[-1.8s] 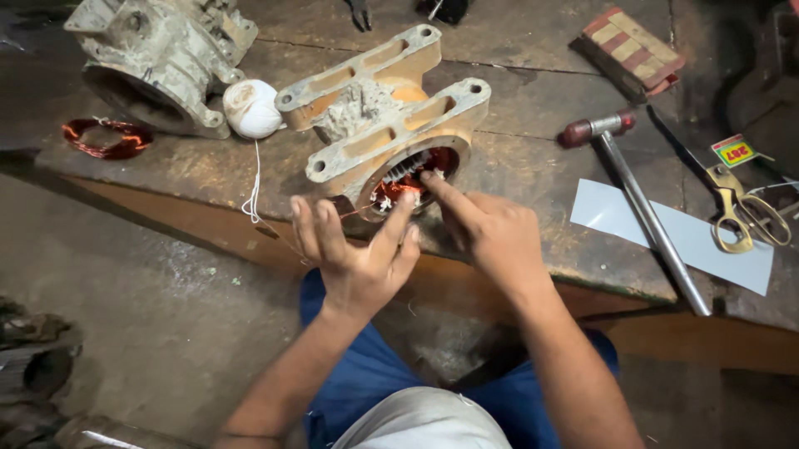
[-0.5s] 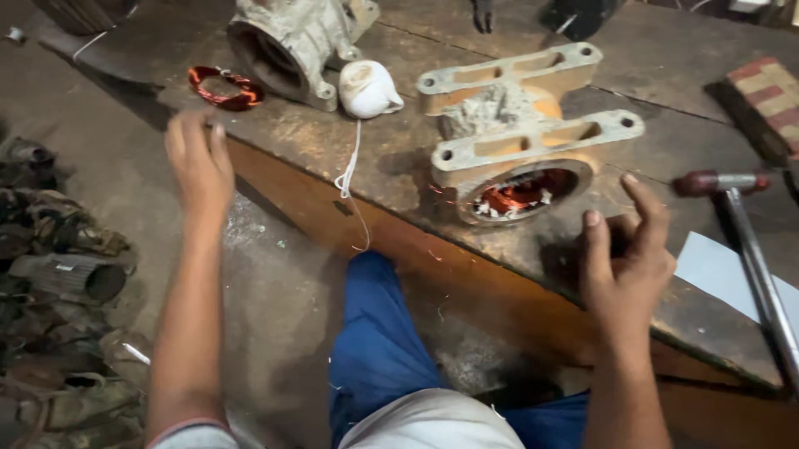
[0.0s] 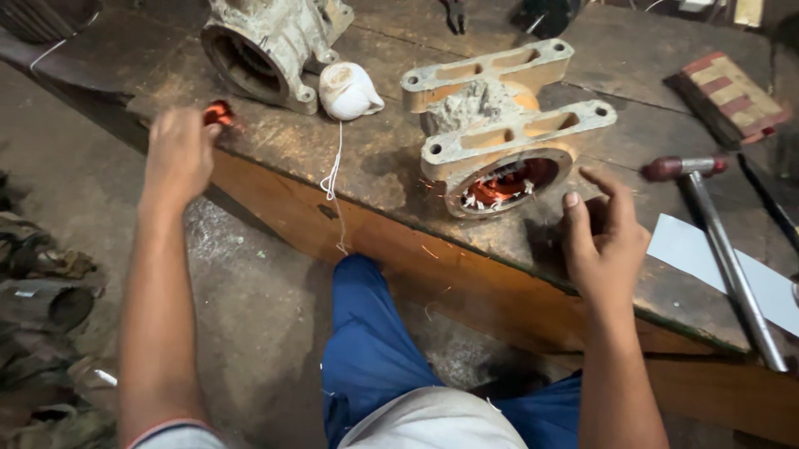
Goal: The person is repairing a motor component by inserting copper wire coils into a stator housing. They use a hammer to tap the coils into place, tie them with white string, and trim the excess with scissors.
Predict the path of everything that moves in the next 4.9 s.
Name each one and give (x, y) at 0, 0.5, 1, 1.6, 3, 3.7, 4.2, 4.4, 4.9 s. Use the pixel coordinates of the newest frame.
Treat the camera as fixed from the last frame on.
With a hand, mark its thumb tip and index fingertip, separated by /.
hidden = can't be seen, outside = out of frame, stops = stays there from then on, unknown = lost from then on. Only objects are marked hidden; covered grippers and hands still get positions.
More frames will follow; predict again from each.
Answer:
copper wire coil: (216, 116) (337, 271) (609, 423) (641, 392) (622, 193) stops
copper wire coil: (218, 117) (340, 274) (611, 427) (643, 396) (619, 195) stops
left hand: (217, 124)/(202, 121) (307, 231)/(346, 222) (593, 447)/(622, 447) (645, 340)/(691, 370) (448, 215)/(399, 98) (488, 214)/(420, 110) (491, 216)/(432, 112) (489, 215)/(430, 115) (484, 211)/(426, 116)
right hand: (573, 195)/(587, 171) (548, 241)/(546, 234) (661, 407)/(617, 354) outside/(635, 417) (664, 265)/(671, 255) (587, 276)/(588, 245) (521, 200)/(520, 171) (520, 203)/(521, 171) (519, 211)/(517, 171)

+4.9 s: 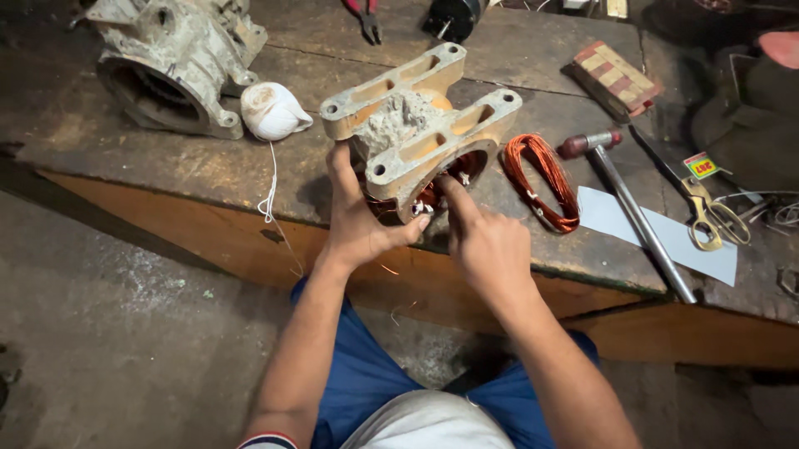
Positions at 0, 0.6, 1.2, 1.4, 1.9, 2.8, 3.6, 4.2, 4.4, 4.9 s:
left hand: (422, 219)/(351, 137) (425, 219)/(353, 136) (428, 225)/(357, 130) (411, 233)/(339, 147) (404, 348)/(405, 333) (456, 353)/(438, 327) (500, 391)/(485, 355) (421, 357)/(429, 344) (278, 234)/(288, 239) outside
right hand: (455, 214)/(446, 177) (535, 284)/(535, 250) (591, 273)/(595, 254) (598, 247)/(600, 231) (598, 215)/(600, 212) (594, 212)/(602, 210) (584, 211)/(592, 209) (598, 216)/(600, 214) (599, 211)/(601, 211) (596, 207)/(601, 211)

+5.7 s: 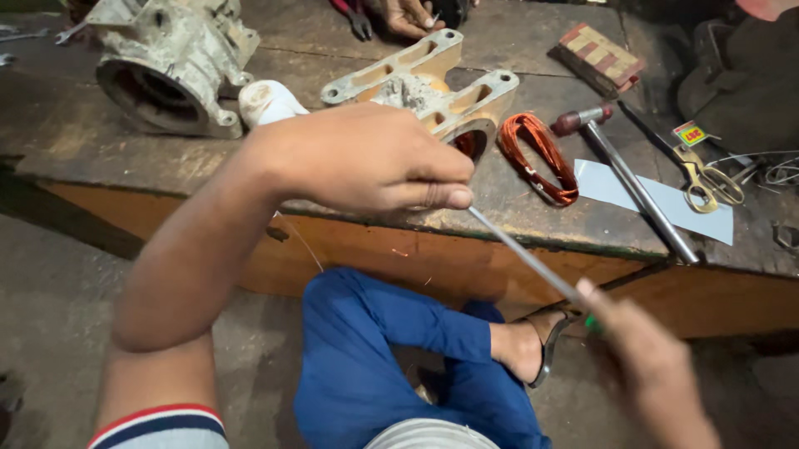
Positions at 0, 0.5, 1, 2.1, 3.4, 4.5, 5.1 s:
orange and grey stator housing: (431, 100) (439, 140) (440, 139) (444, 135) (427, 120) stops
copper wire coil: (538, 158) (538, 158) (538, 158) (538, 158) (538, 158) (537, 147) (698, 66)
green-handled screwdriver: (549, 277) (525, 274) (531, 267) (516, 245) (717, 215) (641, 154) (641, 154)
left hand: (468, 192)/(446, 184) (484, 100)/(464, 110) (488, 97)/(461, 115) (494, 92)/(474, 102) unknown
right hand: (595, 344)/(588, 283) (560, 359)/(564, 316) (580, 340)/(567, 300) (578, 341)/(552, 286) (718, 318)/(729, 283) (550, 177)/(558, 167) (740, 127)/(729, 128)

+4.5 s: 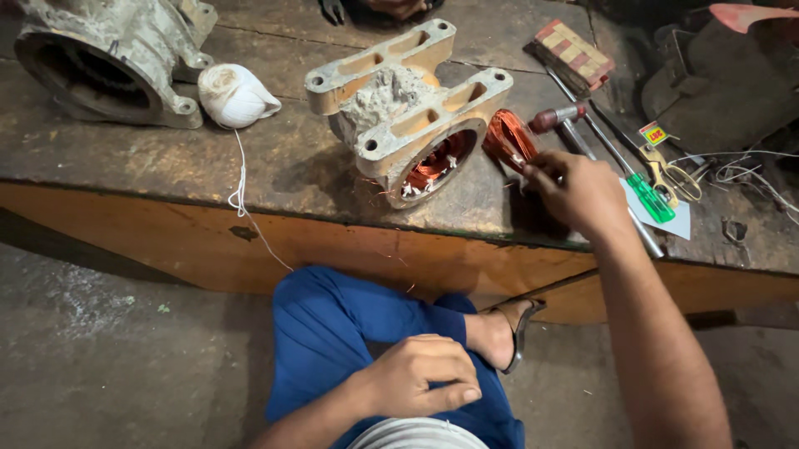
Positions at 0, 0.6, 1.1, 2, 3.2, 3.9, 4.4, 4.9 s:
copper wire coil: (513, 143) (674, 67) (525, 365) (499, 371) (499, 357) (509, 337) (506, 343) (523, 360)
left hand: (473, 397)/(467, 391) (574, 283)/(570, 260) (502, 342)/(513, 288) (449, 368)/(463, 372) (501, 349)/(494, 369) (499, 323)/(494, 329) (495, 356)/(497, 358) (518, 343)/(499, 369)
right hand: (528, 174)/(534, 163) (711, 130)/(700, 129) (572, 378)/(559, 375) (706, 358)/(751, 339) (533, 358)/(526, 346) (521, 355)/(526, 343) (536, 353)/(540, 348) (532, 369)/(543, 369)

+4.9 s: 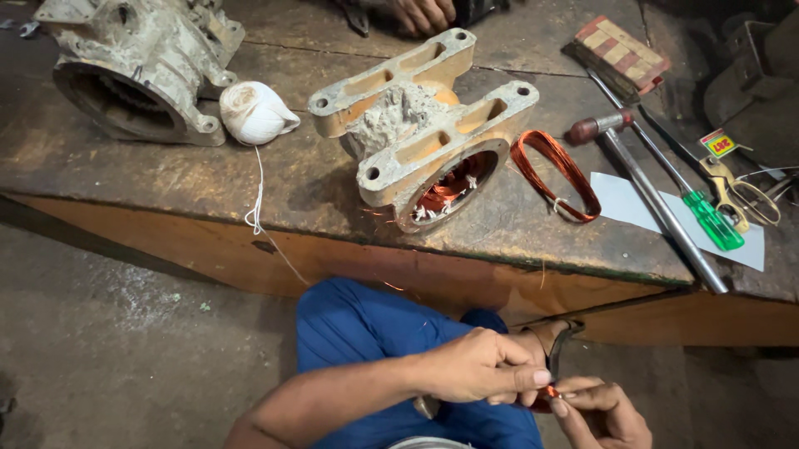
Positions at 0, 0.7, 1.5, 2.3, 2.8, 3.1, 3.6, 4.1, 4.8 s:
copper wire coil: (544, 397) (504, 371) (523, 348) (515, 339) (509, 338) (512, 342) (523, 327) (542, 319) (605, 319)
left hand: (540, 375)/(518, 400) (499, 394)/(517, 389) (484, 344)/(497, 320) (487, 317)/(504, 300) (479, 303)/(495, 292) (486, 341)/(512, 320) (496, 324)/(503, 325) (516, 336)/(532, 335) (535, 367)/(533, 327)
right hand: (558, 397)/(571, 399) (573, 399)/(601, 376) (494, 364)/(540, 331) (522, 326)/(517, 298) (517, 329)/(513, 299) (528, 316)/(522, 297) (491, 340)/(527, 336) (523, 339)/(537, 331) (577, 331)/(594, 328)

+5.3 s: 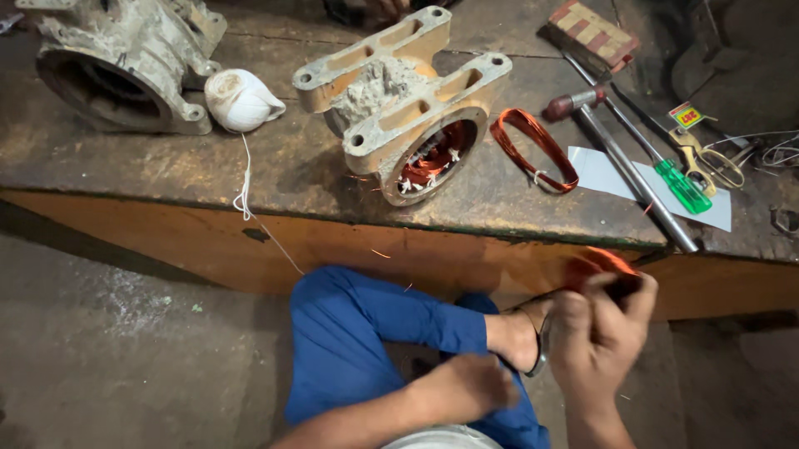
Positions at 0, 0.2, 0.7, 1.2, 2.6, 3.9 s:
orange and grey stator housing: (401, 106) (401, 106) (409, 107) (430, 113) (423, 117) (413, 119)
copper wire coil: (602, 273) (536, 238) (432, 136) (411, 132) (426, 119) (440, 122)
left hand: (503, 395)/(508, 390) (463, 376)/(479, 348) (350, 75)/(358, 42) (399, 84)/(420, 90) (394, 83)/(414, 83) (373, 83)/(389, 82)
right hand: (564, 293)/(571, 287) (520, 257)/(538, 253) (439, 170)/(454, 167) (445, 180)/(449, 171) (448, 177)/(447, 157) (450, 180)/(440, 154)

